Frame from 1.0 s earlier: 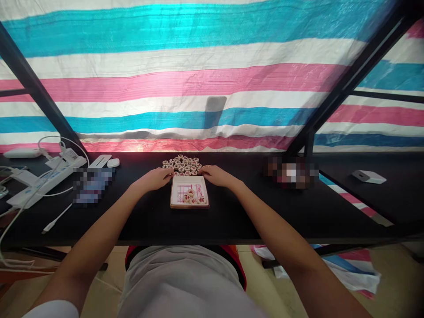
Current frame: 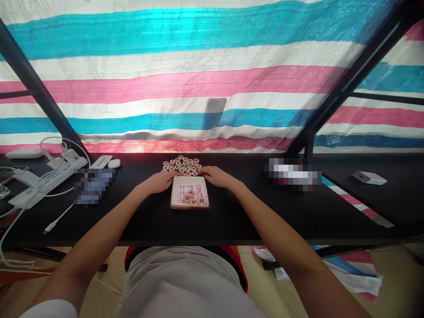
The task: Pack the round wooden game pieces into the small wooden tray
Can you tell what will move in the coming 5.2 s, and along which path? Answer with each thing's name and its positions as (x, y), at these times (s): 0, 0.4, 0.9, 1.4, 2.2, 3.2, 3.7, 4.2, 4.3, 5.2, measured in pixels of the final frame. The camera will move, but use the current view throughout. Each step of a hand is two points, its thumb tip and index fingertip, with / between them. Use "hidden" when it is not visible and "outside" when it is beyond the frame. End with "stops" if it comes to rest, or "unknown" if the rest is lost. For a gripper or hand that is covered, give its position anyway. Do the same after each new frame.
round wooden game piece: (185, 200) (185, 200) (185, 200) (185, 200) (185, 200) (185, 200) (185, 195) (183, 187) (179, 179) (171, 177)
left hand: (173, 179)/(180, 175) (173, 179)/(180, 175) (173, 180)/(181, 175) (173, 181)/(182, 178) (185, 186)/(187, 184) (188, 194)/(186, 192) (190, 202)/(189, 197) (186, 191)/(187, 188) (182, 184)/(183, 180) (172, 180)/(172, 180)

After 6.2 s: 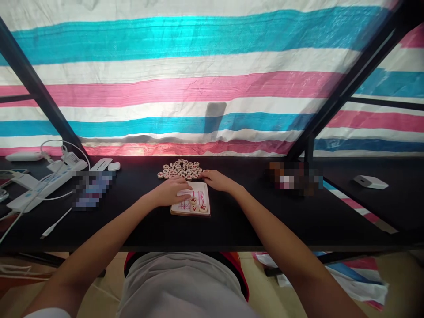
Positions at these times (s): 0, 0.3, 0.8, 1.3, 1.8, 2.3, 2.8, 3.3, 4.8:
round wooden game piece: (193, 201) (193, 200) (176, 178) (171, 180) hidden hidden hidden hidden hidden
round wooden game piece: (194, 208) (194, 208) (194, 208) (194, 208) (194, 208) (194, 208) (196, 210) (184, 188) hidden
left hand: (189, 195)/(192, 191) (193, 204)/(195, 201) (178, 183)/(177, 180) (172, 184)/(168, 184) (175, 181)/(177, 182) (193, 207)/(196, 201) (194, 215)/(199, 208) (183, 195)/(184, 190) (199, 217)/(205, 213)

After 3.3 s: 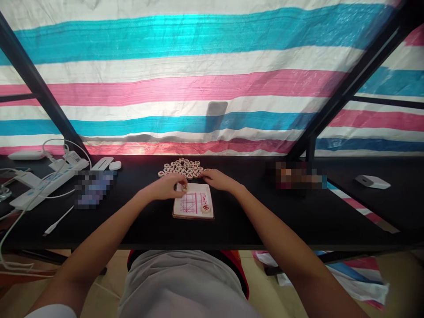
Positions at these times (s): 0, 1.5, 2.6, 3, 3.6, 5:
round wooden game piece: (205, 209) (201, 210) (163, 178) hidden hidden hidden
left hand: (184, 194)/(185, 189) (200, 215)/(206, 212) (166, 182)/(162, 183) (172, 177)/(171, 179) (191, 204)/(190, 196) (190, 205)/(189, 200)

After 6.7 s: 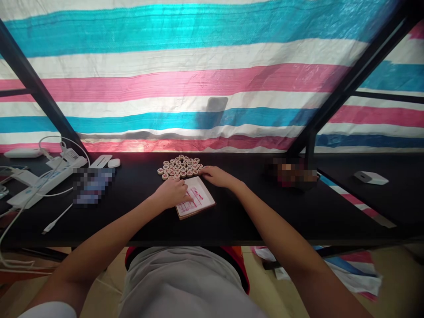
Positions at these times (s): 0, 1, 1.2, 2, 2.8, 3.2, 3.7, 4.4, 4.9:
left hand: (192, 199)/(183, 191) (194, 202)/(183, 192) (195, 200)/(183, 194) (194, 201)/(183, 196) (189, 197)/(187, 194) (187, 195)/(191, 192) (191, 201)/(189, 191) (191, 192)/(190, 194) (189, 185)/(193, 179)

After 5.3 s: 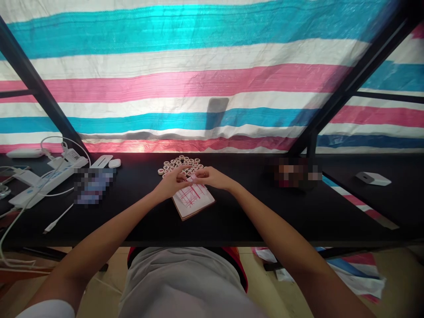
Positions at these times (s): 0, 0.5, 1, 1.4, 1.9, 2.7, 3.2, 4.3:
folded white paper game board with red grid: (190, 190) (191, 181) (190, 171) (189, 163) (183, 164) (214, 158) (217, 167) (222, 167)
left hand: (191, 184)/(191, 168) (186, 176)/(182, 180) (182, 164)/(182, 171) (185, 170)/(182, 162) (187, 169)/(187, 168) (181, 177)/(178, 181) (173, 192)/(164, 193) (176, 179)/(170, 187)
right hand: (194, 181)/(195, 182) (197, 175)/(197, 177) (200, 169)/(198, 170) (198, 173)/(193, 172) (195, 173)/(192, 170) (213, 158)/(212, 156) (220, 164)/(222, 156) (197, 185)/(196, 183)

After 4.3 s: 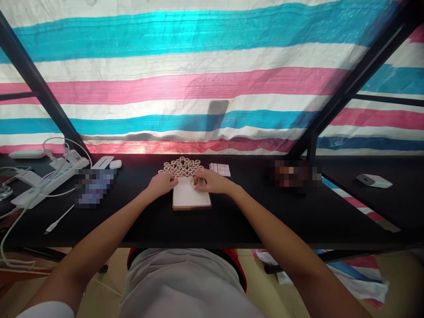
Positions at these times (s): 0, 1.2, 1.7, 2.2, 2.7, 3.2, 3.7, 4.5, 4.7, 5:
round wooden game piece: hidden (202, 170) (202, 170) (194, 181) stops
round wooden game piece: hidden hidden hidden hidden hidden (202, 170) (185, 183) stops
right hand: (198, 187)/(196, 185) (207, 174)/(199, 174) (201, 173)/(202, 172) (194, 186)/(195, 186) (203, 175)/(195, 173) (203, 174)/(202, 173) (187, 187)/(187, 187) (202, 175)/(192, 174) (205, 176)/(195, 175) (201, 178)/(191, 175)

